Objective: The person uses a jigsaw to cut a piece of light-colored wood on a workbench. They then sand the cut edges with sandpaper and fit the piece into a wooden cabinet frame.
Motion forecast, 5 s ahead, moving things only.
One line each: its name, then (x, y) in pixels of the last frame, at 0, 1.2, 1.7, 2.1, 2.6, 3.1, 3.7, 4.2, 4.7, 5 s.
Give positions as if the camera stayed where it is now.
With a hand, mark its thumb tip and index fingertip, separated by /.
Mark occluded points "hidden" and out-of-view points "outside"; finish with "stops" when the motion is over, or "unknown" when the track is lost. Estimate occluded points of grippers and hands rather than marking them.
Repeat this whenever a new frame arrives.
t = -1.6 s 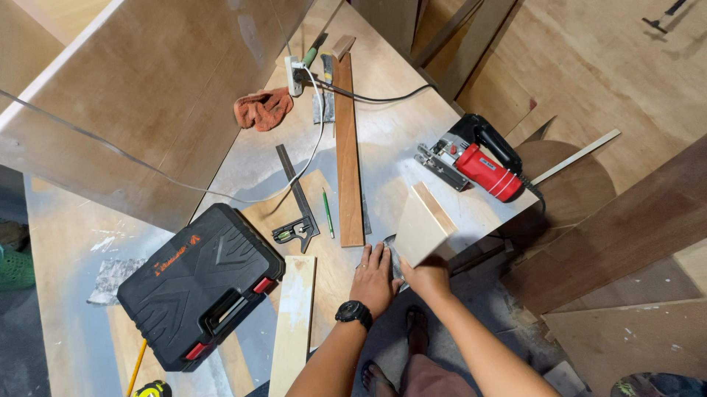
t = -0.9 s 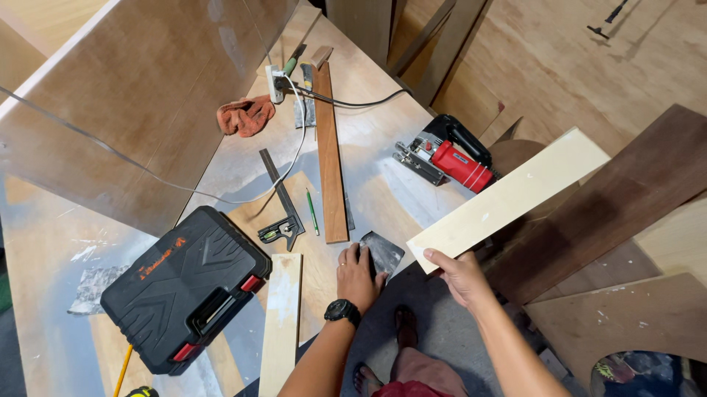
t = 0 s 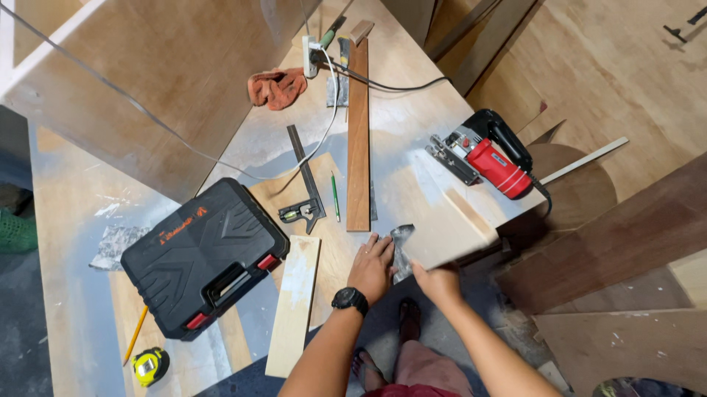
light-colored wood plank: (445, 233) (441, 241) (429, 210) (437, 216) (446, 236) (430, 213) (442, 235) (421, 215) (429, 222) (426, 208)
right hand: (408, 262)/(423, 254) (409, 261)/(423, 258) (406, 246)/(420, 245) (409, 249)/(422, 246) (411, 259)/(427, 258) (406, 248)/(423, 247) (410, 258)/(424, 255) (406, 247)/(415, 257) (406, 251)/(419, 252) (404, 241)/(418, 240)

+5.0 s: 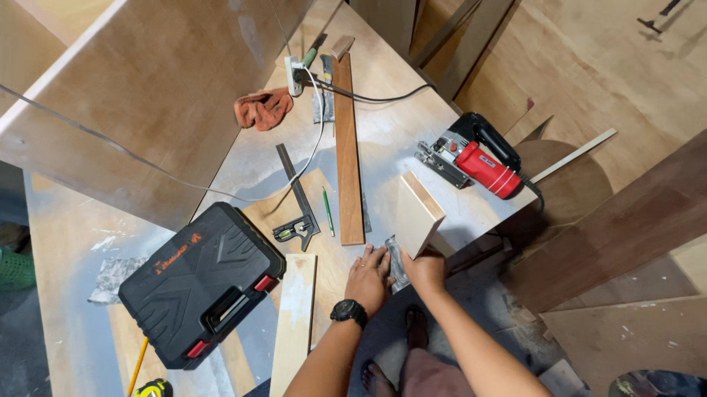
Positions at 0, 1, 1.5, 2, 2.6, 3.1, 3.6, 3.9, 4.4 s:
light-colored wood plank: (418, 216) (425, 228) (427, 230) (436, 252) (423, 229) (429, 240) (416, 230) (443, 254) (549, 233)
right hand: (399, 251)/(413, 248) (402, 263)/(415, 259) (401, 261)/(415, 260) (404, 270)/(419, 268) (397, 261)/(413, 262) (403, 267)/(416, 262) (400, 261)/(415, 261) (413, 281)/(426, 276) (438, 294)/(452, 278)

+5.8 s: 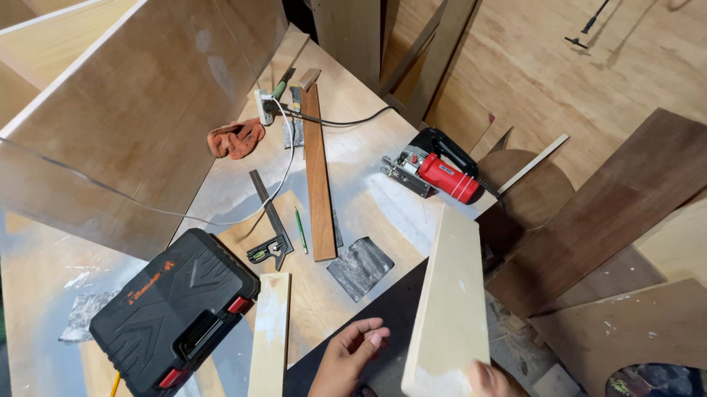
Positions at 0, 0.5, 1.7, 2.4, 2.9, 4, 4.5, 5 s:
light-colored wood plank: (451, 303) (447, 292) (440, 277) (407, 289) (320, 325) outside outside outside
left hand: (378, 340)/(382, 329) (432, 370)/(415, 322) (460, 385)/(440, 353) outside/(443, 390) outside outside outside outside
right hand: (469, 359)/(463, 344) (440, 333)/(423, 326) (447, 306)/(423, 301) (416, 294)/(387, 308) (322, 363)/(299, 358) outside outside outside

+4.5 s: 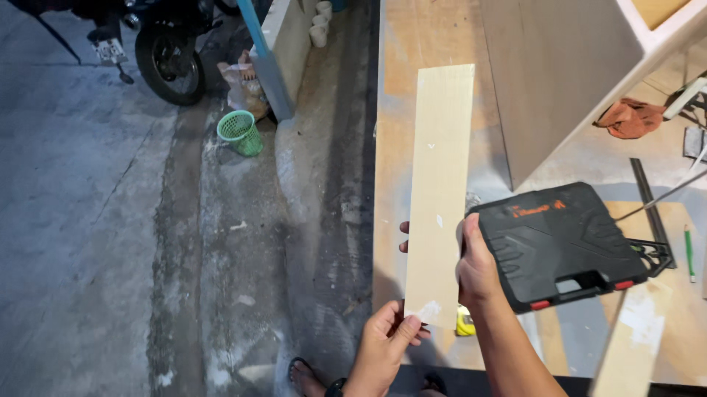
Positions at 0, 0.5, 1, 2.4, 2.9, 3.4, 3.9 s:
light-colored wood plank: (439, 195) (385, 144) (403, 73) outside outside outside outside
left hand: (419, 320)/(424, 319) (310, 225)/(328, 220) (342, 149)/(342, 156) outside outside outside outside
right hand: (476, 221)/(415, 221) (338, 182)/(365, 153) (358, 89)/(394, 83) outside outside outside outside

